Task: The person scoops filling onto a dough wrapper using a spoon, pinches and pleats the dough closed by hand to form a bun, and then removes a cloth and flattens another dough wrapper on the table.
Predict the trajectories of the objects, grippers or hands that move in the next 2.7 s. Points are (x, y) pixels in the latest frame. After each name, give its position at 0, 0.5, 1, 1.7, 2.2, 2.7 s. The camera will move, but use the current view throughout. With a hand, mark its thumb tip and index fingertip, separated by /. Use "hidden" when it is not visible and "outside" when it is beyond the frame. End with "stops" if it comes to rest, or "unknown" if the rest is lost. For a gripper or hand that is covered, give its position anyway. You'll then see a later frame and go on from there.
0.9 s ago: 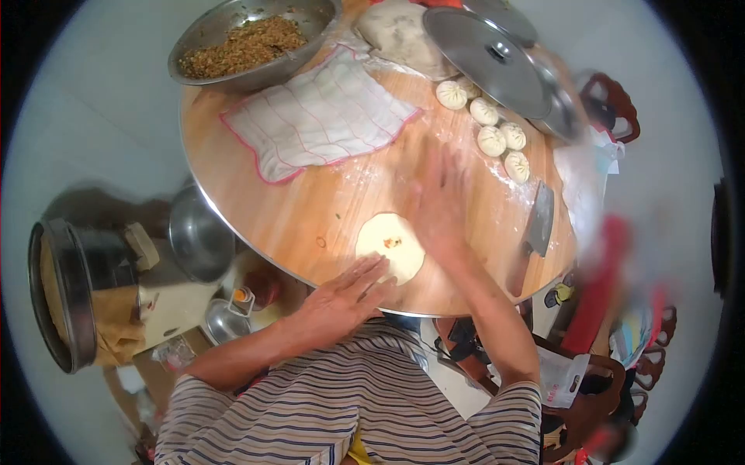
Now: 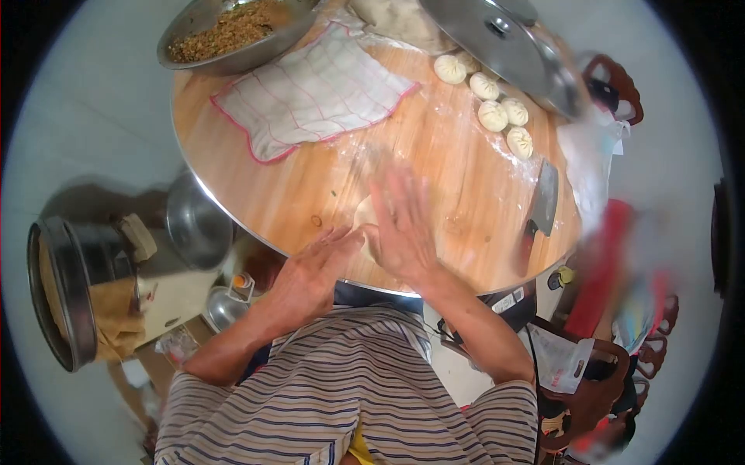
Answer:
left hand: (327, 267)/(362, 242) (303, 241)/(322, 209) (272, 224)/(285, 191) (347, 260)/(364, 220) (362, 273)/(374, 224) (379, 309)/(400, 270)
right hand: (381, 210)/(403, 163) (365, 205)/(384, 152) (339, 173)/(355, 124) (430, 177)/(456, 143) (429, 200)/(454, 163) (366, 158)/(377, 116)

